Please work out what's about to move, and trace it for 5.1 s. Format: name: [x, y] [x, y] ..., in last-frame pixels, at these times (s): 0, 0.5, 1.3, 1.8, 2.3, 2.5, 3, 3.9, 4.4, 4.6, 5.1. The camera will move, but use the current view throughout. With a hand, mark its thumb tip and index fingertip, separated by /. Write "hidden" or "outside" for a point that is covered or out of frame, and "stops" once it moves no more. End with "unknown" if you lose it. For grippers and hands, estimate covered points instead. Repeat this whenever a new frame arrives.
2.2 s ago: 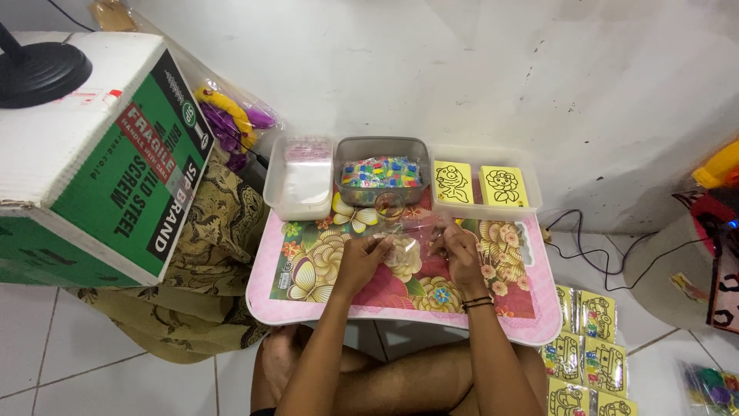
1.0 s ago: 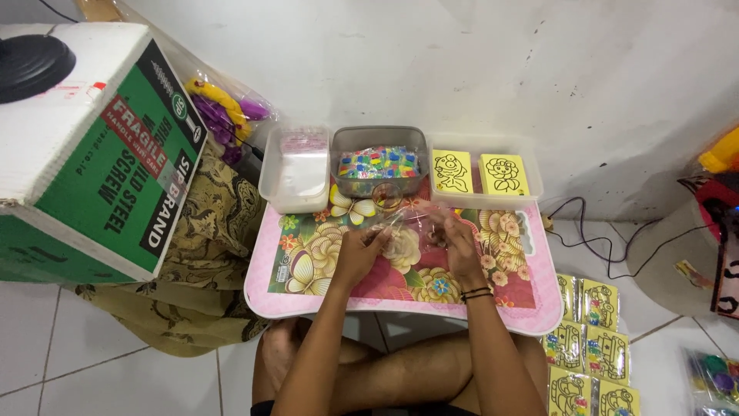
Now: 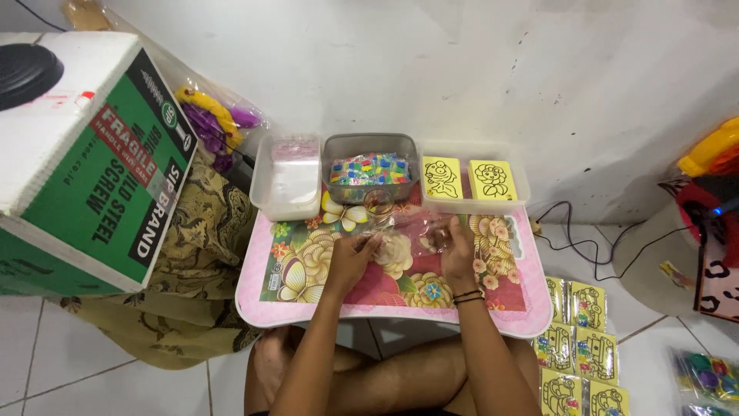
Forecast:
clear plastic sleeve: [402, 231] [401, 226] [394, 219] [392, 220] [391, 219] [391, 221] [388, 224] stops
yellow fish picture card: [441, 178] [441, 178] [441, 178] [447, 170] [447, 168] [454, 151] [464, 209] [448, 226] [443, 228] stops
right hand: [458, 213]/[434, 221] [478, 183]/[481, 179] [455, 184]/[466, 174] [454, 181]/[474, 160] [452, 183]/[469, 171] [465, 161]/[479, 153] [500, 206]/[499, 200] [477, 215]/[473, 204] [468, 219]/[464, 207] [463, 220]/[461, 208] [440, 228]/[452, 206]

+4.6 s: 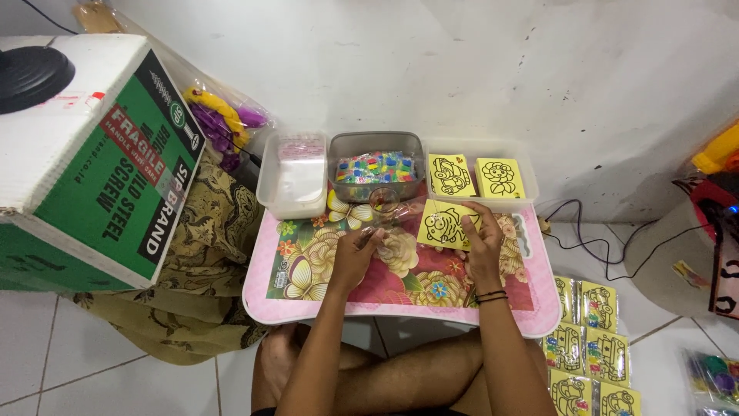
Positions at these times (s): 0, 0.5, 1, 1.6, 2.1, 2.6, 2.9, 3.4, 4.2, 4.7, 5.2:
clear plastic sleeve: [393, 222] [394, 225] [399, 228] [404, 233] [406, 236] [405, 236] [410, 241] [408, 243] stops
yellow fish picture card: [448, 225] [445, 227] [440, 229] [428, 228] [415, 232] [408, 234] [409, 243] [401, 244] [394, 245] stops
left hand: [384, 232]/[390, 239] [383, 232]/[388, 238] [384, 234]/[389, 242] [388, 239]/[391, 249] [389, 238]/[391, 247] [387, 237]/[381, 254] [388, 240]/[388, 249] [392, 242]/[390, 247] stops
right hand: [469, 217]/[467, 205] [446, 225]/[458, 203] [443, 228]/[459, 196] [447, 224]/[455, 204] [444, 227]/[447, 213] [437, 235]/[438, 222] [433, 236]/[438, 235] [433, 238]/[433, 242] [431, 239]/[427, 239] [437, 234]/[434, 241] [434, 233]/[444, 237]

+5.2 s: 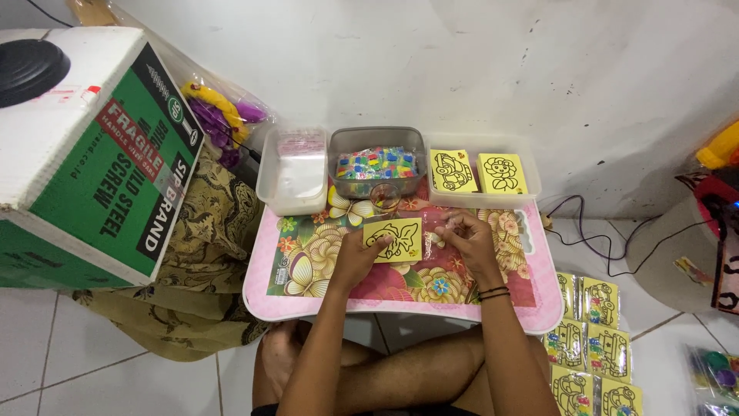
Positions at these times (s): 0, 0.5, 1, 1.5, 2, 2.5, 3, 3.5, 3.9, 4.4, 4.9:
clear plastic sleeve: [404, 239] [406, 240] [405, 239] [405, 239] [404, 240] [404, 240] [405, 239] [405, 238] [405, 239] [404, 236] [390, 228]
yellow fish picture card: [393, 240] [394, 242] [393, 241] [393, 241] [393, 241] [393, 241] [393, 240] [392, 241] [392, 240] [391, 238] [377, 231]
left hand: [390, 239]/[391, 242] [388, 241]/[389, 238] [388, 240]/[390, 236] [388, 242]/[389, 237] [389, 241]/[390, 239] [389, 241]/[390, 238] [390, 241]/[390, 239] [390, 240]/[390, 240] [389, 239]/[389, 240] [385, 235]/[388, 235] [371, 227]/[373, 225]
right hand: [434, 231]/[444, 234] [437, 233]/[452, 241] [436, 231]/[454, 241] [436, 232]/[459, 239] [434, 232]/[462, 235] [433, 231]/[462, 233] [433, 232]/[459, 231] [433, 231]/[459, 230] [437, 230]/[461, 228] [465, 203]/[474, 210] [401, 165]/[403, 158]

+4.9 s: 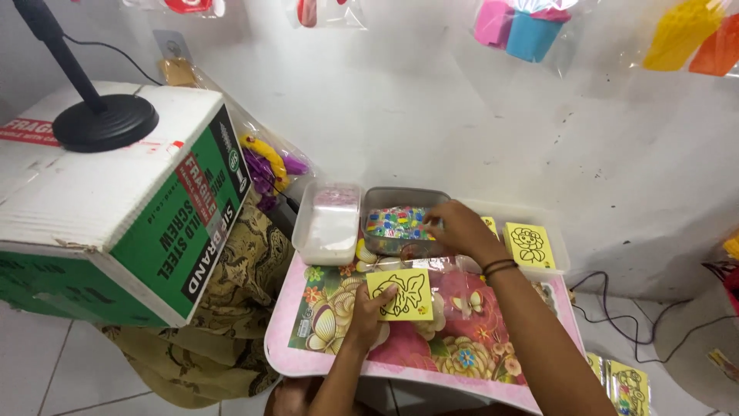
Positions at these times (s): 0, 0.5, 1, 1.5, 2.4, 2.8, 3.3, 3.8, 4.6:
clear plastic sleeve: [412, 292] [411, 291] [414, 294] [420, 300] [427, 311] [425, 315] [428, 317] stops
yellow fish picture card: [400, 295] [399, 293] [403, 295] [406, 302] [416, 312] [415, 315] [419, 317] stops
strip of multicolored sand packets: hidden hidden hidden [465, 303] [431, 301] [427, 304] [422, 301] stops
left hand: [393, 290]/[395, 288] [393, 288]/[394, 287] [399, 289]/[393, 291] [401, 298]/[400, 297] [415, 310]/[414, 307] [414, 311]/[410, 310] [413, 308]/[415, 313] [413, 309]/[415, 315] [417, 309]/[411, 326]
right hand: [426, 231]/[428, 225] [411, 232]/[397, 216] [447, 234]/[451, 225] [478, 303]/[478, 295] [428, 303]/[440, 302] [433, 308]/[441, 304] [437, 302]/[438, 303] [428, 309]/[431, 302] [431, 312]/[431, 311]

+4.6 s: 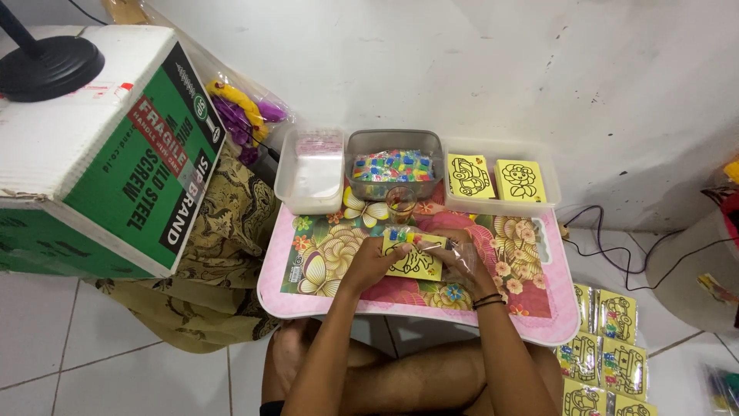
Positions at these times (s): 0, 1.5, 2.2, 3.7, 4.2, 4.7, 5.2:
clear plastic sleeve: [423, 254] [422, 254] [425, 255] [381, 221] stops
yellow fish picture card: [413, 254] [413, 255] [414, 255] [374, 225] stops
strip of multicolored sand packets: [408, 236] [404, 237] [405, 237] [357, 217] stops
left hand: [407, 246]/[402, 262] [406, 247]/[404, 259] [408, 247]/[404, 261] [364, 217]/[370, 220] stops
right hand: [422, 248]/[422, 248] [421, 238]/[429, 250] [416, 245]/[427, 253] [417, 210]/[425, 215] [418, 212]/[433, 216] [424, 203]/[422, 200] [426, 195]/[423, 195]

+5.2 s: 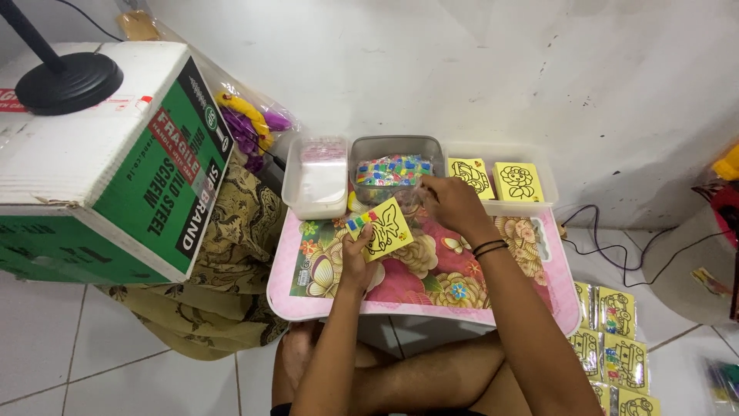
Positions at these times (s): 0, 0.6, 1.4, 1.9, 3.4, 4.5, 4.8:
clear plastic sleeve: [387, 224] [388, 223] [393, 229] [400, 233] [429, 241] [411, 226] [411, 227]
yellow fish picture card: [379, 229] [380, 228] [383, 232] [389, 235] [419, 242] [403, 228] [403, 230]
strip of multicolored sand packets: [361, 221] [362, 219] [366, 222] [372, 224] [408, 226] [386, 217] [387, 218]
left hand: [368, 225]/[373, 225] [367, 225]/[373, 225] [371, 230]/[375, 227] [378, 232]/[382, 229] [412, 235]/[413, 236] [391, 223]/[395, 225] [393, 224]/[396, 226]
right hand: [426, 197]/[422, 198] [425, 198]/[423, 196] [453, 227]/[456, 225] [450, 228]/[456, 233] [453, 234]/[456, 228] [465, 233]/[475, 237] [465, 235]/[476, 238]

